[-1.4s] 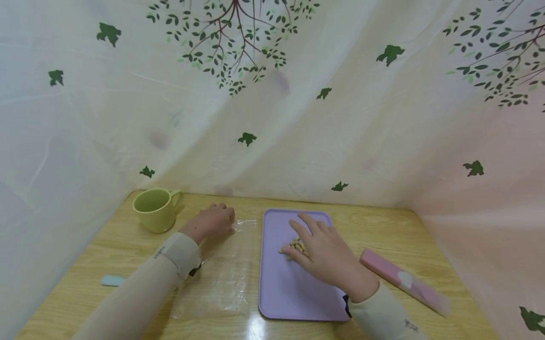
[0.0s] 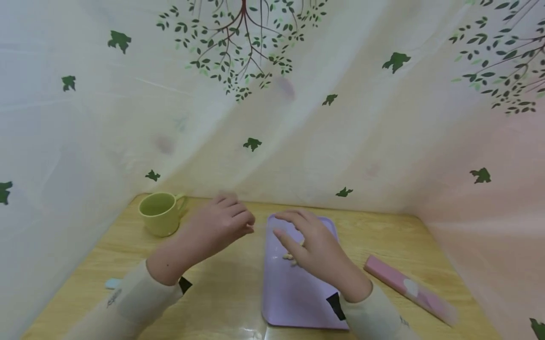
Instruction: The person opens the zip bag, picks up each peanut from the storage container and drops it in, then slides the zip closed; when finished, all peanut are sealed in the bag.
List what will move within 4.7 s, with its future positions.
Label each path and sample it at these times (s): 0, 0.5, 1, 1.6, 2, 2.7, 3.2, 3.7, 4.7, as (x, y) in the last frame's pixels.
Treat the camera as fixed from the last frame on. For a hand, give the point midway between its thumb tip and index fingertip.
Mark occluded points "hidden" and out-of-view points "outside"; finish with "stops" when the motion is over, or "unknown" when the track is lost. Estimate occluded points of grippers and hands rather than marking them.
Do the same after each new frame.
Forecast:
clear plastic zip bag: (228, 276) (239, 281) (246, 285) (250, 289) (261, 282) (257, 252) (246, 245) (246, 247) (243, 248)
left hand: (252, 227) (263, 239) (272, 245) (273, 249) (269, 259) (253, 255) (245, 231) (243, 224) (251, 221)
right hand: (274, 226) (269, 245) (275, 249) (275, 251) (285, 239) (307, 222) (295, 235) (289, 242) (282, 247)

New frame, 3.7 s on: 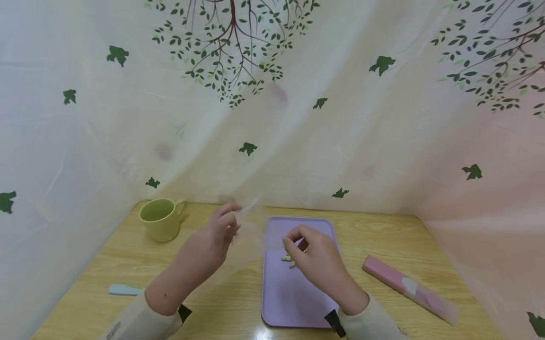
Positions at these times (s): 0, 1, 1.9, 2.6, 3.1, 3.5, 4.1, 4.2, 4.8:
clear plastic zip bag: (240, 247) (237, 248) (230, 255) (230, 256) (230, 256) (230, 255) (231, 250) stops
peanut in shell: (308, 248) (308, 248) (308, 248) (308, 248) (307, 248) (306, 247) (310, 236) (308, 232) (292, 221)
left hand: (238, 225) (246, 223) (247, 236) (249, 238) (249, 237) stops
right hand: (285, 242) (278, 247) (311, 230) (310, 245) (309, 247) (308, 249) (311, 238) (311, 234) (293, 221)

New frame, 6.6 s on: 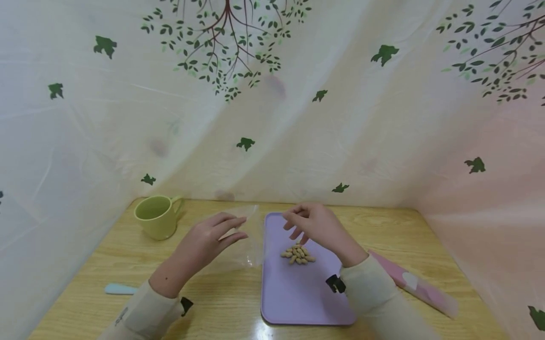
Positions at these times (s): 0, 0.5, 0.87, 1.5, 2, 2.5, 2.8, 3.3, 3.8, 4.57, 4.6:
peanut in shell: (300, 241) (300, 241) (300, 241) (299, 241) (297, 241) (298, 240) (299, 227) (288, 222) (273, 233) (269, 238) (269, 238)
right hand: (284, 219) (300, 218) (301, 231) (301, 241) (300, 244) (301, 242) (302, 228) (290, 222) (273, 236) (270, 240) (270, 240)

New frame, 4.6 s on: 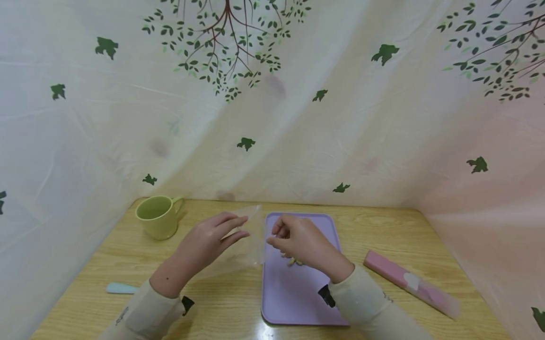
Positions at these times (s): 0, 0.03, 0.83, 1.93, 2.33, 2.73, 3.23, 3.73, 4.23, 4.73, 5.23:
peanut in shell: hidden hidden hidden (296, 247) (295, 248) (294, 248) (294, 247) (293, 231) (280, 223) (268, 234) (267, 236)
right hand: (271, 240) (271, 240) (286, 225) (300, 244) (299, 246) (298, 247) (297, 247) (295, 234) (282, 229) (271, 238) (271, 241)

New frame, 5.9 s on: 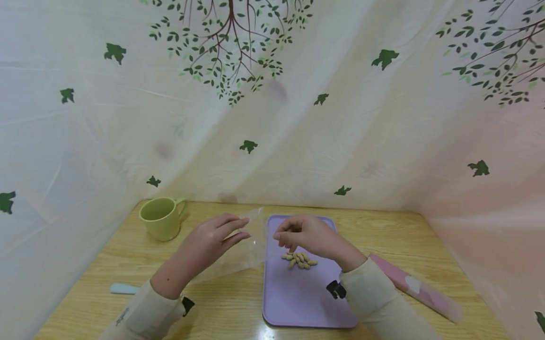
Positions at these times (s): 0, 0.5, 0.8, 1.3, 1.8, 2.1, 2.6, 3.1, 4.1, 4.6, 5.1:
peanut in shell: (304, 258) (304, 258) (304, 258) (304, 258) (300, 258) (300, 257) (301, 241) (288, 233) hidden hidden hidden
right hand: (277, 239) (294, 237) (303, 246) (307, 257) (304, 258) (304, 257) (302, 242) (289, 236) (277, 240) (283, 234) (297, 242)

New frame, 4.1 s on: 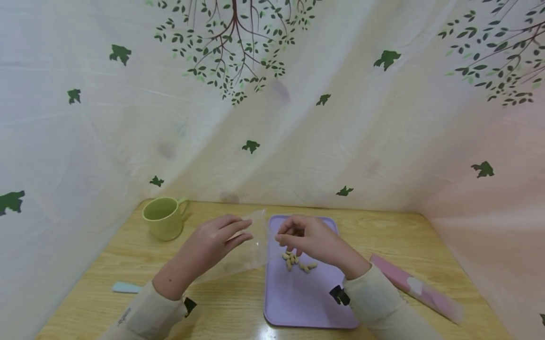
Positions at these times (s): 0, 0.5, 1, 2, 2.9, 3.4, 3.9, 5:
peanut in shell: (313, 266) (313, 266) (313, 266) (312, 266) (306, 254) (294, 237) (282, 236) hidden
right hand: (278, 240) (284, 234) (299, 242) (317, 267) (312, 257) (297, 242) (285, 243) (291, 234)

